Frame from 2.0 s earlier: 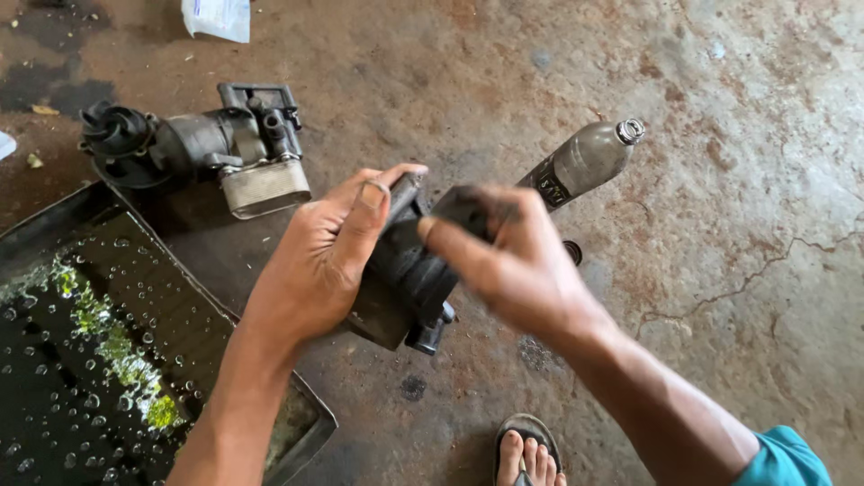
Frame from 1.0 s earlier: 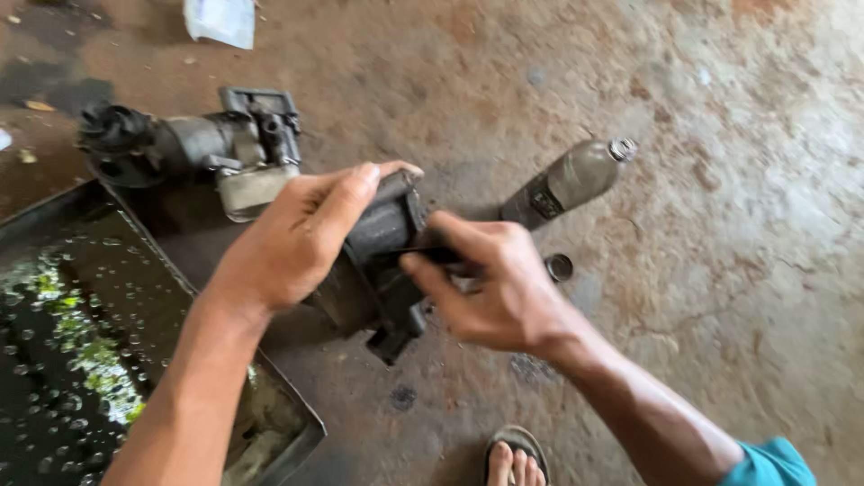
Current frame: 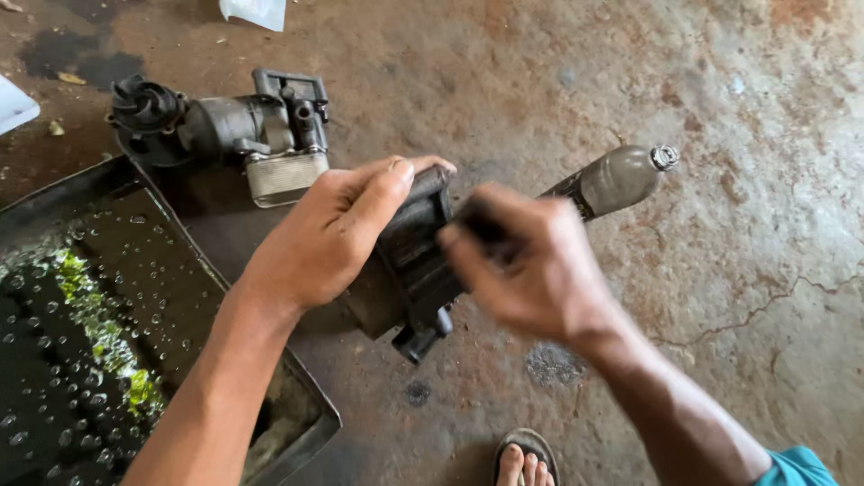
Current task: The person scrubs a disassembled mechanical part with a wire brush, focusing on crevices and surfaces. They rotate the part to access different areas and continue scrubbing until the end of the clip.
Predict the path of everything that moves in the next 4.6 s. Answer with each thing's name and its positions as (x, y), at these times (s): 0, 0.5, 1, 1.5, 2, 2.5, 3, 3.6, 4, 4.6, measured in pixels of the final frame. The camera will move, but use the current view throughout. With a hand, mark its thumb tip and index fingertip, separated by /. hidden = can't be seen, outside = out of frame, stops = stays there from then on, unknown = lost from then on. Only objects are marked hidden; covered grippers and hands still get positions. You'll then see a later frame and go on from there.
dark ribbed metal engine housing: (402, 259) (403, 262) (397, 253) (397, 242) (400, 241) (429, 250) (431, 251) (431, 249) (418, 248) (405, 245)
flat black metal scraper: (473, 225) (464, 230) (450, 226) (478, 253) (459, 265) (512, 209) (491, 204) (489, 208) (481, 237) (494, 218)
left hand: (403, 168)/(447, 170) (408, 163)/(450, 157) (395, 165)/(441, 166) (385, 155)/(434, 163) (406, 151)/(447, 159) (419, 165)/(453, 162) (416, 164)/(436, 152) (409, 161)/(428, 149) (402, 157)/(428, 149) (383, 156)/(417, 151)
right hand: (466, 240)/(468, 248) (453, 243)/(445, 235) (446, 239)/(454, 230) (485, 270)/(467, 230) (455, 281)/(440, 266) (509, 226)/(508, 231) (490, 220)/(494, 222) (477, 230)/(477, 229) (479, 258)/(478, 265) (473, 232)/(470, 238)

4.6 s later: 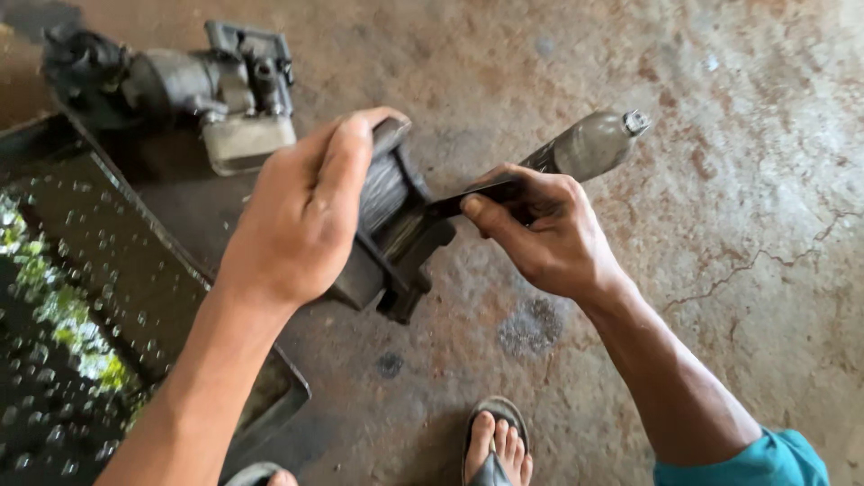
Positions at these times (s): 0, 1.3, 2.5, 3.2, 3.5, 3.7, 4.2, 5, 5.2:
dark ribbed metal engine housing: (382, 223) (362, 214) (372, 216) (370, 211) (371, 216) (370, 217) (372, 231) (392, 230) (398, 233)
flat black metal scraper: (475, 196) (483, 187) (449, 230) (452, 239) (469, 201) (448, 224) (448, 229) (452, 212) (455, 217)
left hand: (358, 125)/(394, 122) (322, 116)/(364, 113) (328, 123)/(373, 119) (328, 113)/(373, 109) (327, 118)/(373, 111) (334, 124)/(375, 121) (340, 129)/(383, 121) (362, 133)/(396, 122) (365, 138)/(395, 123)
right hand: (454, 210)/(451, 216) (471, 206)/(465, 203) (428, 241)/(426, 243) (434, 241)/(434, 236) (457, 219)/(451, 212) (439, 245)/(432, 236) (439, 248)/(426, 241) (436, 231)/(432, 232) (418, 202)/(421, 213)

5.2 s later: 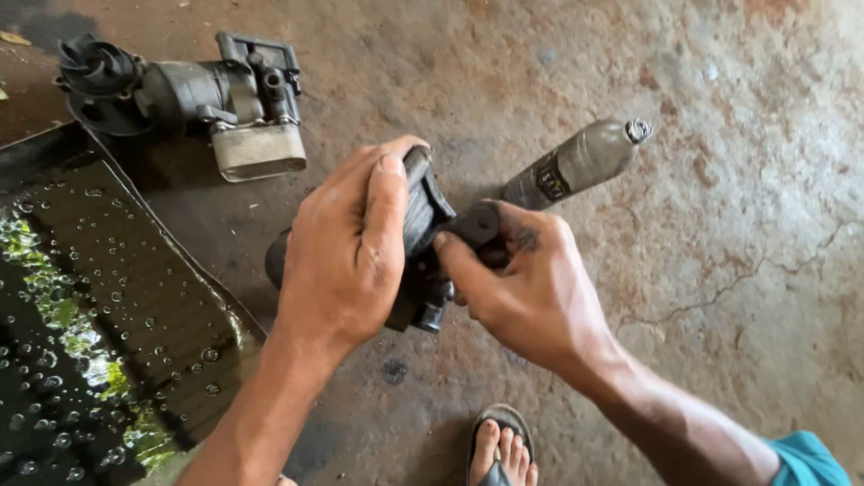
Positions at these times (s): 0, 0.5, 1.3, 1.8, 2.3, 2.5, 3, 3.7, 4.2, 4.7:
dark ribbed metal engine housing: (412, 243) (417, 242) (401, 238) (380, 229) (376, 229) (375, 227) (366, 220) (370, 233) (388, 245) (387, 249)
flat black metal scraper: (466, 228) (470, 198) (467, 206) (454, 228) (495, 251) (481, 262) (457, 249) (464, 266) (448, 237) (441, 223)
left hand: (383, 153)/(409, 139) (377, 170)/(400, 142) (374, 143)/(415, 136) (365, 131)/(409, 132) (359, 138)/(412, 148) (355, 136)/(406, 141) (344, 125)/(394, 134) (353, 134)/(405, 147) (375, 151)/(415, 159) (381, 149)/(419, 155)
right hand: (430, 213)/(433, 224) (458, 215)/(457, 228) (477, 222)/(479, 204) (438, 230)/(434, 216) (480, 255)/(472, 231) (490, 279)/(476, 238) (459, 277)/(455, 230) (448, 278)/(437, 224) (449, 255)/(451, 206) (447, 239)/(448, 191)

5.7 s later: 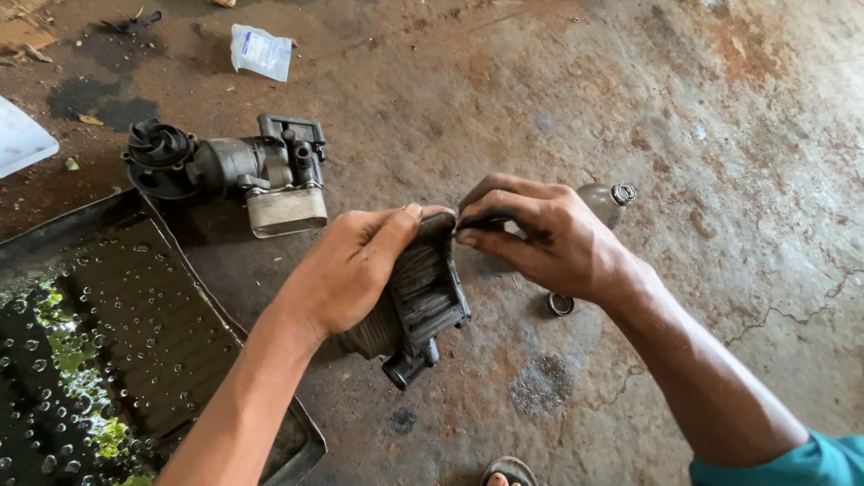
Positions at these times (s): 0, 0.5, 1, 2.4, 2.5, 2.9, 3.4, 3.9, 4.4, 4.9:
dark ribbed metal engine housing: (412, 293) (400, 288) (401, 289) (396, 271) (398, 280) (397, 270) (395, 269) (387, 275) (384, 274) (370, 271)
flat black metal scraper: (482, 223) (476, 230) (490, 253) (471, 240) (464, 245) (465, 251) (444, 265) (444, 263) (452, 265) (434, 265)
left hand: (413, 214)/(443, 220) (401, 201)/(432, 213) (409, 206)/(443, 220) (373, 193)/(418, 201) (377, 194)/(418, 201) (378, 192)/(420, 201) (374, 189)/(415, 194) (373, 189)/(416, 192) (367, 189)/(414, 195) (359, 191)/(405, 195)
right hand: (476, 242)/(474, 224) (458, 246)/(451, 238) (462, 265)/(457, 257) (447, 244)/(441, 242) (433, 254)/(425, 259) (447, 260)/(448, 256) (426, 250)/(433, 257) (440, 277)/(439, 273) (439, 271)/(439, 267) (409, 278)/(410, 269)

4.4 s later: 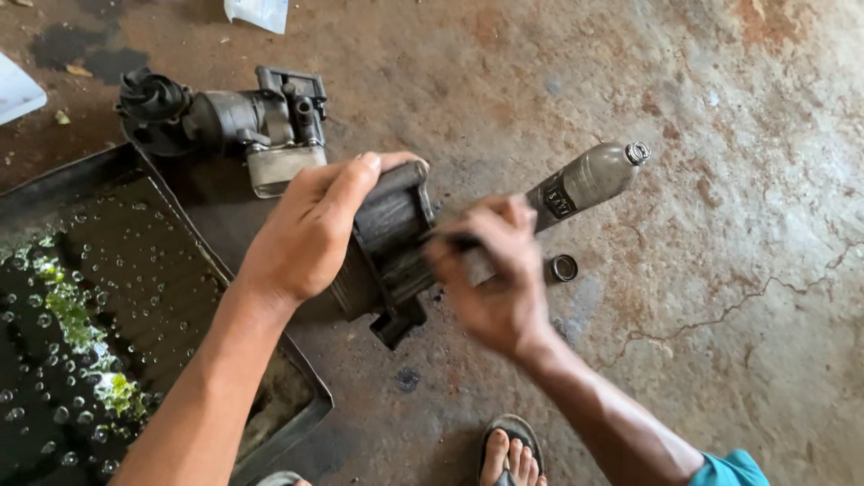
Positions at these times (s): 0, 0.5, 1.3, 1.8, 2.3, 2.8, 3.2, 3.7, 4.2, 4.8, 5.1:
dark ribbed metal engine housing: (385, 250) (370, 246) (375, 244) (375, 249) (412, 246) (418, 240) (423, 237) (415, 234) (417, 244) (422, 254) (416, 253)
flat black metal scraper: (455, 242) (437, 241) (436, 233) (439, 239) (474, 247) (460, 242) (466, 225) (464, 231) (454, 252) (492, 226) (465, 245)
left hand: (368, 158)/(416, 167) (359, 160)/(407, 167) (358, 156)/(404, 161) (363, 166)/(412, 173) (380, 165)/(408, 158) (384, 158)/(407, 147) (386, 155)/(409, 142) (375, 159)/(398, 146) (393, 162)/(419, 155) (407, 170)/(436, 175) (408, 167)/(438, 167)
right hand: (442, 248)/(442, 244) (411, 255)/(412, 245) (429, 250)/(429, 226) (425, 259)/(425, 237) (491, 266)/(481, 235) (465, 245)/(458, 217) (471, 231)/(451, 205) (469, 241)/(453, 216) (467, 254)/(447, 242) (483, 236)/(466, 224) (477, 265)/(460, 260)

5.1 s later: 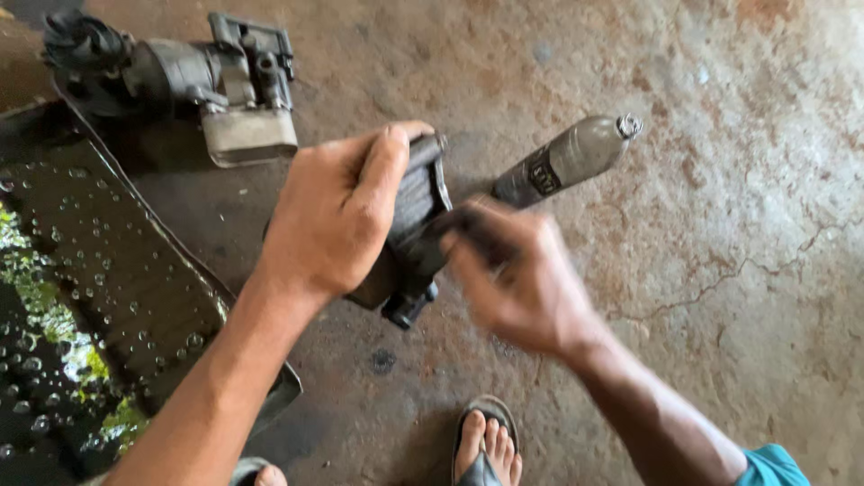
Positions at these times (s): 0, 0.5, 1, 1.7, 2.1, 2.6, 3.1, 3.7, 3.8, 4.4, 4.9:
dark ribbed metal engine housing: (405, 234) (397, 237) (377, 221) (307, 188) (316, 190) (337, 203) (358, 217) (374, 222) (379, 224) (372, 215) (365, 211)
flat black metal scraper: (456, 225) (439, 236) (457, 240) (455, 231) (426, 239) (436, 243) (462, 176) (448, 130) (444, 123) (435, 156) (427, 170)
left hand: (399, 138)/(429, 138) (395, 138)/(421, 140) (354, 114)/(392, 124) (301, 79)/(306, 87) (299, 80)/(304, 112) (317, 83)/(322, 110) (346, 108)/(347, 115) (372, 117)/(375, 128) (376, 121)/(378, 128) (376, 105)/(382, 116) (363, 94)/(373, 112)
right hand: (468, 247)/(451, 241) (447, 237)/(437, 223) (467, 242)/(442, 234) (462, 258)/(453, 221) (418, 267)/(403, 214) (407, 250)/(396, 187) (450, 199)/(450, 181) (441, 168)/(438, 149) (432, 163)/(425, 146) (423, 187)/(419, 169) (422, 201)/(419, 194)

